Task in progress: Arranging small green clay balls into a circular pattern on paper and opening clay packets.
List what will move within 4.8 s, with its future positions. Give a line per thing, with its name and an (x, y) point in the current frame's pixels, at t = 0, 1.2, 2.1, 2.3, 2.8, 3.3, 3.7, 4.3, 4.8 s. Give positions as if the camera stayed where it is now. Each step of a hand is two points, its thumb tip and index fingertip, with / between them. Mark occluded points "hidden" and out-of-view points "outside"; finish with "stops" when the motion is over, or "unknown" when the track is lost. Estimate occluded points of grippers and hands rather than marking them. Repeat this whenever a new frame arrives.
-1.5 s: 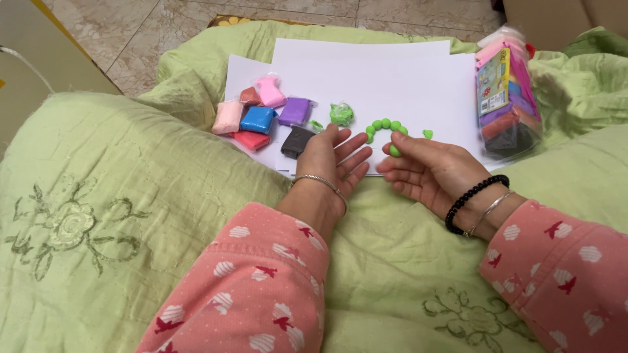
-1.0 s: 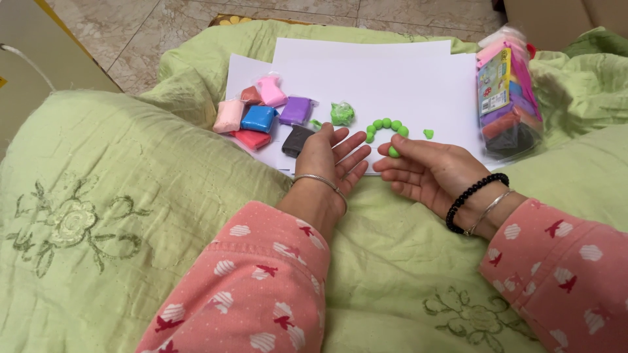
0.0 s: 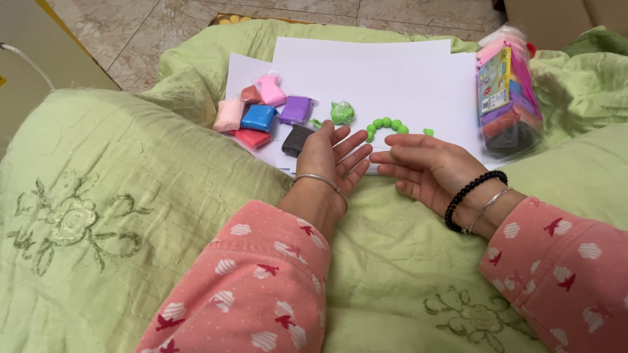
left hand: (326, 124)/(348, 130) (375, 145)/(371, 142) (387, 181)/(385, 141) (384, 142)/(387, 131) (382, 164)/(385, 151) (387, 178)/(388, 166) (383, 185)/(383, 174) (385, 193)/(378, 162) (377, 195)/(381, 171)
right hand: (391, 149)/(387, 143) (399, 146)/(406, 131) (404, 140)/(404, 134) (389, 149)/(397, 132) (390, 160)/(385, 146) (396, 154)/(387, 148) (418, 151)/(415, 137) (416, 147)/(409, 140) (413, 153)/(401, 137)

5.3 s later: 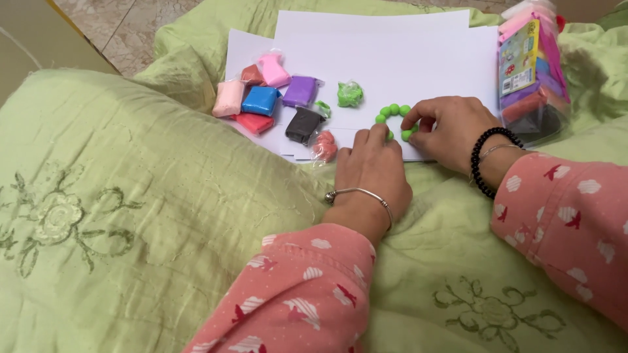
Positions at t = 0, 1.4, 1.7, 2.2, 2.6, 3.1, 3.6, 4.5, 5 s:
small green clay piece: (443, 113) (443, 113) (425, 118) (394, 128) (400, 128) (407, 128) (414, 128) (412, 141) (416, 142)
green clay scrap with plastic film: (323, 109) (323, 109) (323, 109) (323, 109) (330, 93) (340, 69) (412, 139) hidden hidden
left hand: (388, 174)/(392, 159) (375, 164)/(384, 140) (366, 148)/(372, 124) (383, 127)/(383, 130) (341, 116)/(336, 110) (342, 78)/(348, 67) (408, 135)/(403, 135) (403, 137)/(401, 148) (400, 147)/(393, 145)
right hand: (418, 139)/(407, 129) (459, 114)/(436, 89) (443, 121)/(437, 116) (394, 138)/(389, 121) (415, 132)/(416, 118) (422, 132)/(423, 119) (420, 125)/(420, 114) (411, 148)/(406, 134) (408, 151)/(407, 137)

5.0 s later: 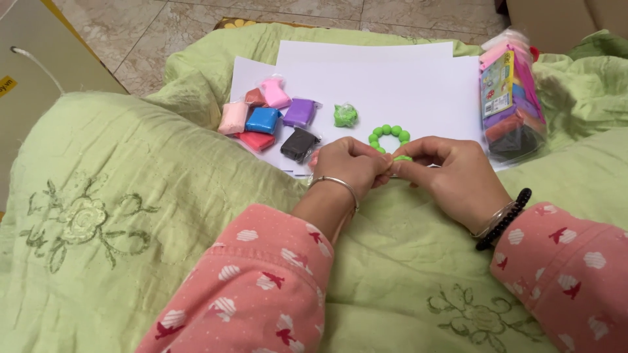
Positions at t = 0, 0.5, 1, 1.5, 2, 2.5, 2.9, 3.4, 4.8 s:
small green clay piece: (402, 159) (409, 142) (405, 148) hidden hidden hidden (357, 168) hidden (395, 156)
left hand: (389, 163)/(382, 162) (324, 131)/(328, 138) (362, 120)/(379, 126) (397, 142)/(388, 142) (380, 142)/(386, 150) (342, 124)/(384, 137) (302, 117)/(351, 146) (390, 138)/(407, 153) (393, 128)/(405, 163)
right hand: (396, 167)/(395, 154) (414, 141)/(411, 137) (402, 156)/(405, 139) (406, 150)/(401, 126) (382, 143)/(377, 134) (377, 149)/(365, 137) (374, 178)/(353, 151) (393, 149)/(383, 129) (389, 165)/(390, 147)

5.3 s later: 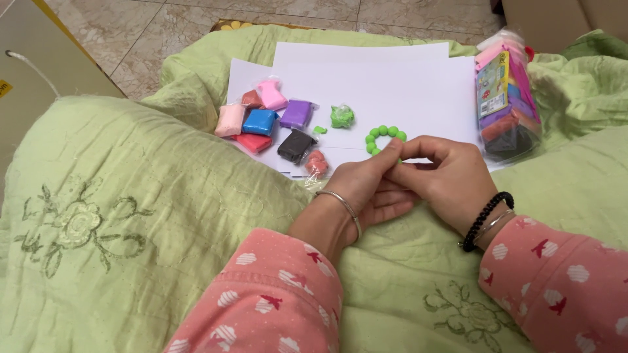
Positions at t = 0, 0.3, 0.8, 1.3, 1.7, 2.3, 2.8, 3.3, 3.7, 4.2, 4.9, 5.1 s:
small green clay piece: hidden hidden hidden (394, 152) (385, 156) (373, 161) (363, 165) (357, 157) (353, 153) (352, 164) stops
left hand: (398, 138)/(410, 169) (403, 142)/(408, 164) (393, 142)/(397, 167) (385, 140)/(392, 157) (365, 136)/(378, 152) (352, 136)/(372, 151) (317, 118)/(376, 141) (295, 114)/(354, 130) (297, 113)/(356, 127) (297, 115)/(353, 128) (294, 118)/(363, 128) (291, 117)/(363, 128)
right hand: (389, 166)/(390, 154) (385, 163)/(380, 136) (385, 171)/(381, 150) (393, 156)/(393, 136) (411, 131)/(413, 141) (406, 139)/(412, 144) (382, 177)/(355, 153) (383, 173)/(358, 148) (375, 166)/(349, 139) (382, 171)/(352, 154) (357, 179)/(323, 147) (376, 170)/(347, 149)

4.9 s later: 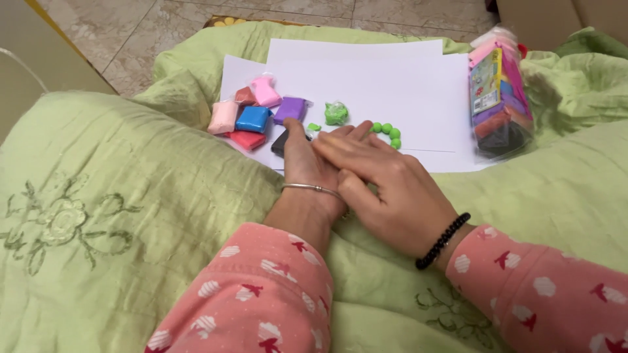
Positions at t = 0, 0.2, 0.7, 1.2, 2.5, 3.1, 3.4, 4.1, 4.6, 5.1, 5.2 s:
small green clay piece: (343, 158) (343, 157) (344, 158) (348, 147) hidden (383, 153) stops
ring of green clay balls: (388, 132) (388, 132) (388, 132) (388, 132) (388, 132) (388, 132) (388, 132) (376, 140) stops
left hand: (287, 115)/(356, 125) (284, 114)/(357, 125) (276, 109)/(354, 122) (280, 98)/(351, 113) (296, 112)/(328, 133) (322, 135)/(344, 153) (330, 132)/(348, 152) (342, 129)/(353, 151) (340, 127)/(354, 149) (322, 125)/(350, 141) (310, 128)/(339, 140)
right hand: (349, 175)/(315, 143) (369, 166)/(339, 146) (377, 168)/(341, 147) (364, 158)/(344, 133) (410, 114)/(407, 118) (381, 157)/(381, 146) (384, 161)/(382, 151) (388, 156)/(389, 142) (405, 152)/(395, 153) (436, 126)/(421, 118) (453, 118)/(448, 106)

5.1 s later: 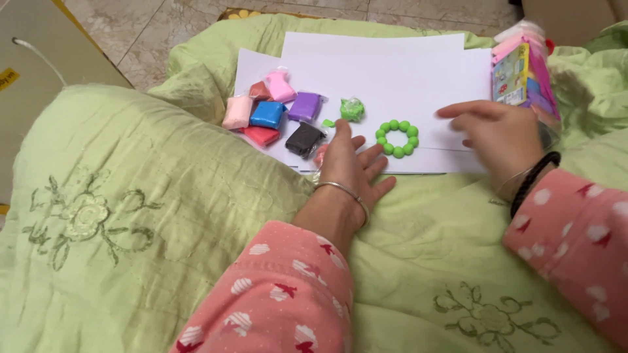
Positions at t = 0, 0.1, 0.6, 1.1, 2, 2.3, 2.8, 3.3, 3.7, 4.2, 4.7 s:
green clay lump in plastic wrap: (351, 109) (351, 109) (351, 109) (351, 109) (411, 109) (407, 127) (408, 130) (406, 134) (405, 135) (423, 121) (392, 138)
left hand: (339, 120)/(365, 137) (326, 123)/(354, 136) (319, 108)/(332, 111) (351, 100)/(357, 86) (408, 107)/(387, 102) (411, 133)/(392, 123) (407, 128)/(396, 130) (396, 130)/(397, 130) (395, 130)/(404, 138) (404, 117)/(400, 131) (375, 143)/(377, 147)
right hand: (456, 123)/(440, 113) (475, 114)/(470, 101) (484, 109)/(476, 103) (485, 103)/(474, 100) (431, 119)/(413, 116) (423, 132)/(413, 129) (432, 121)/(432, 115) (423, 133)/(411, 135) (419, 129)/(409, 133) (434, 115)/(422, 117) (402, 127)/(406, 142)

